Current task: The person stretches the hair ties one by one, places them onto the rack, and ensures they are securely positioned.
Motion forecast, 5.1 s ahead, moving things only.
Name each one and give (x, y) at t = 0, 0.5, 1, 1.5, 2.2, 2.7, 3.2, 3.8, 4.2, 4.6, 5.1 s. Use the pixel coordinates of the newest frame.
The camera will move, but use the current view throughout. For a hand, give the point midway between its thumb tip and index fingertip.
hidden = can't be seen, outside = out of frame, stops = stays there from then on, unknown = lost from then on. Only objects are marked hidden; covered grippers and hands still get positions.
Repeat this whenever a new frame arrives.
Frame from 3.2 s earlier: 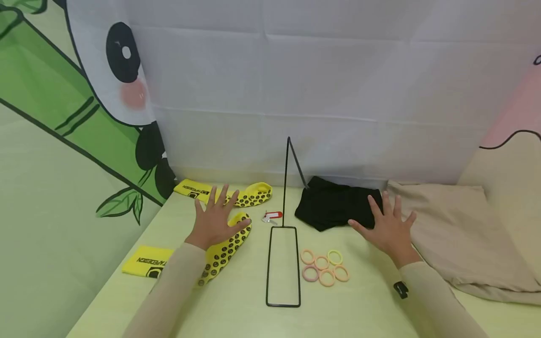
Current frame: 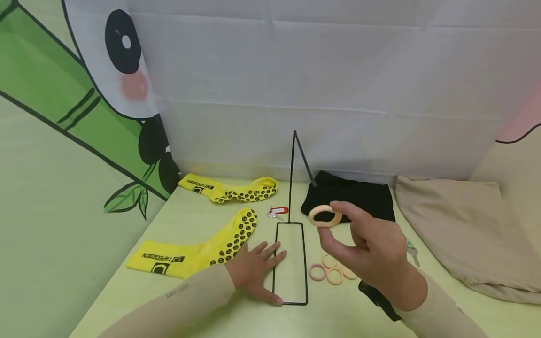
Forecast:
peach hair tie: (325, 216) (307, 170) (300, 155) stops
peach hair tie: (330, 261) (330, 261) (330, 261) (330, 261) (330, 261) (330, 261) (330, 261) (329, 257) (328, 251) (319, 242) (314, 236)
right hand: (321, 218) (301, 171) (306, 166) (314, 194) (322, 236) (323, 256) (324, 255) (326, 255) (323, 250) (316, 243) (314, 237)

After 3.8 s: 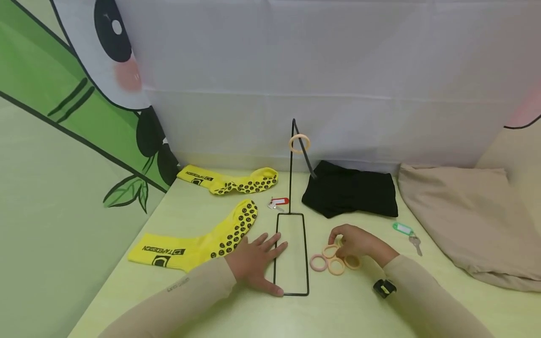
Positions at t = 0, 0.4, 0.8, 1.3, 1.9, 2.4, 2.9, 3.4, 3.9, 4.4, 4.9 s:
peach hair tie: (331, 251) (330, 245) (321, 235) (314, 230) (318, 180) (302, 147) stops
right hand: (328, 249) (325, 243) (317, 237) (313, 231) (320, 183) (305, 160) (309, 189) (307, 236) (311, 261) stops

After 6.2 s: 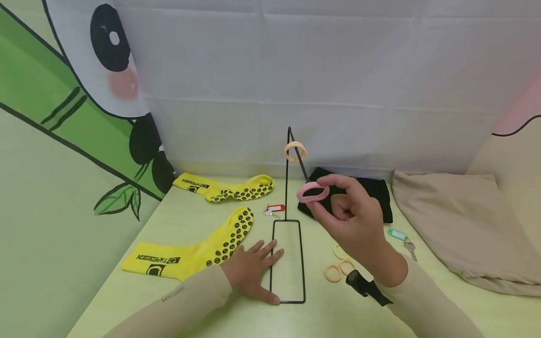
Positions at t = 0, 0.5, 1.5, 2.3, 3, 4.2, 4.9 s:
pink hair tie: (313, 192) (296, 154) stops
peach hair tie: (333, 273) (333, 273) (333, 273) (333, 273) (330, 272) (319, 232) (303, 169)
right hand: (307, 194) (298, 169) (317, 224) (324, 270) (324, 272) (314, 233) (304, 179)

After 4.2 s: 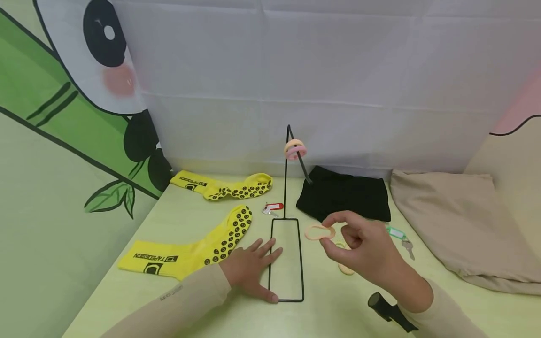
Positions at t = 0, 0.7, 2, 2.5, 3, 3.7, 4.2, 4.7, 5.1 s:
peach hair tie: (320, 232) (303, 168) (298, 163) stops
yellow hair tie: (341, 250) (341, 250) (341, 250) (341, 246) (332, 244) (321, 205) (299, 165) stops
right hand: (314, 232) (304, 178) (335, 248) (335, 246) (324, 245) (318, 207) (302, 177) (314, 202) (321, 234)

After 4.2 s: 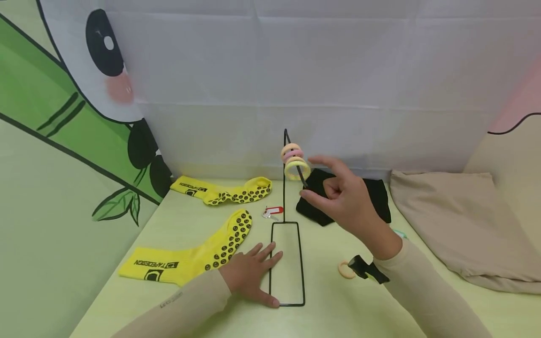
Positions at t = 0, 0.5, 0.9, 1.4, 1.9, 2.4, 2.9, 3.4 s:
peach hair tie: (347, 270) (347, 270) (347, 270) (347, 270) (342, 266) (322, 258) (316, 217) (309, 184)
right hand: (298, 180) (313, 205) (320, 237) (339, 269) (334, 267) (314, 259) (308, 221) (301, 189)

